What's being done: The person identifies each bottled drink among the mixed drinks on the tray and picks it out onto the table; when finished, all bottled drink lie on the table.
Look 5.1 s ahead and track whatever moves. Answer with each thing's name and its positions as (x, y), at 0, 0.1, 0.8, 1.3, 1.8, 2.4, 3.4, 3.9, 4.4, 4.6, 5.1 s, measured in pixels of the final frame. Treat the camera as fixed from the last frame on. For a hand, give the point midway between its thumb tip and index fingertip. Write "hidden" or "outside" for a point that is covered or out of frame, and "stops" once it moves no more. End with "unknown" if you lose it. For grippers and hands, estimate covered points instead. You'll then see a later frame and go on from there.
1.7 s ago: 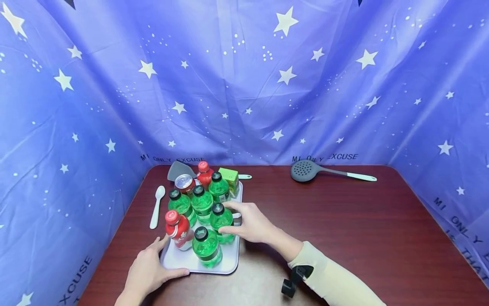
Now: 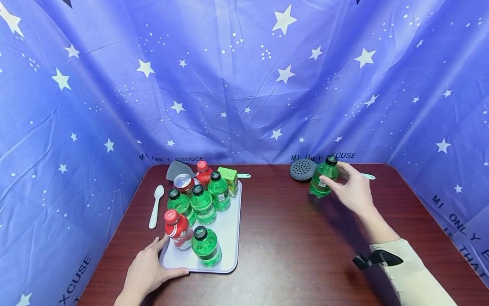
green bottle with black cap: (324, 178) (332, 178) (363, 175) (373, 178) (376, 180) stops
right hand: (331, 170) (340, 171) (374, 167) (386, 169) (389, 171) (390, 172) (395, 136) (353, 121) (300, 125) (278, 134) (246, 153)

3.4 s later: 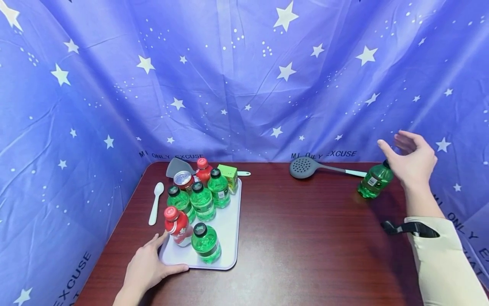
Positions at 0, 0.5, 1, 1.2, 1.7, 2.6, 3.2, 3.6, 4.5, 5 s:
green bottle with black cap: (219, 189) (219, 189) (219, 189) (219, 189) (219, 189) (219, 190) (221, 190) (232, 186) (279, 175) (306, 173)
right hand: (395, 135) (354, 119) (301, 122) (279, 132) (246, 151) (217, 174) (219, 175) (231, 169) (283, 158) (312, 155)

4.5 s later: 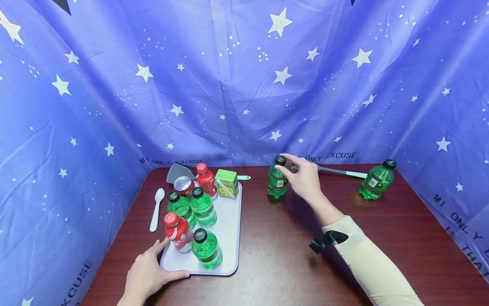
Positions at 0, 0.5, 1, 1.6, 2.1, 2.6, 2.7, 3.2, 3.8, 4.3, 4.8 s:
green bottle with black cap: (277, 178) (305, 175) (322, 175) (336, 176) (339, 179) stops
right hand: (281, 161) (311, 157) (332, 157) (348, 158) (354, 161) (356, 163) (356, 163) (350, 154) (299, 149) (254, 174) (222, 203)

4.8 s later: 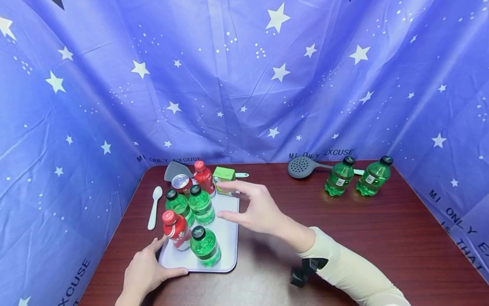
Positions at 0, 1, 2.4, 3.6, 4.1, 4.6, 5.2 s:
green bottle with black cap: (205, 245) (204, 245) (229, 219) (291, 167) (301, 166) (303, 169) (305, 174)
right hand: (220, 201) (199, 241) (227, 217) (295, 161) (307, 158) (309, 161) (311, 166)

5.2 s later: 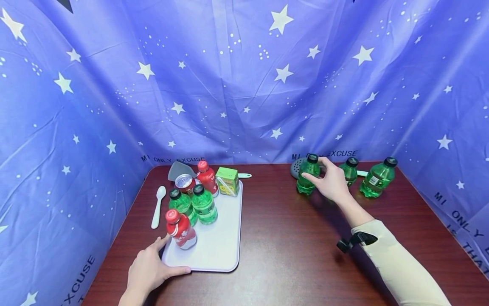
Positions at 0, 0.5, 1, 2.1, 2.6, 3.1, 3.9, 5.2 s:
green bottle with black cap: (204, 204) (204, 204) (204, 204) (204, 204) (204, 204) (204, 204) (210, 204) (263, 175)
right hand: (314, 167) (314, 168) (315, 168) (274, 146) (225, 175) (201, 194) (208, 198) (265, 170)

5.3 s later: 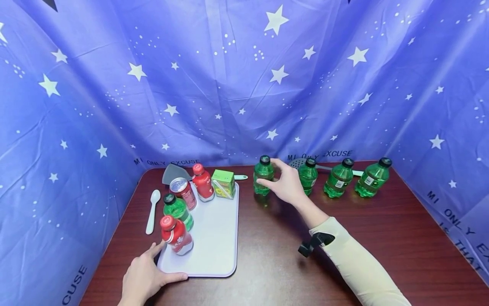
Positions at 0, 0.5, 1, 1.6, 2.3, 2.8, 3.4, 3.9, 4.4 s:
green bottle with black cap: (264, 176) (273, 176) (275, 177) (274, 178) stops
right hand: (266, 171) (275, 170) (277, 171) (276, 172) (271, 162) (237, 149) (195, 165) (196, 171) (197, 170)

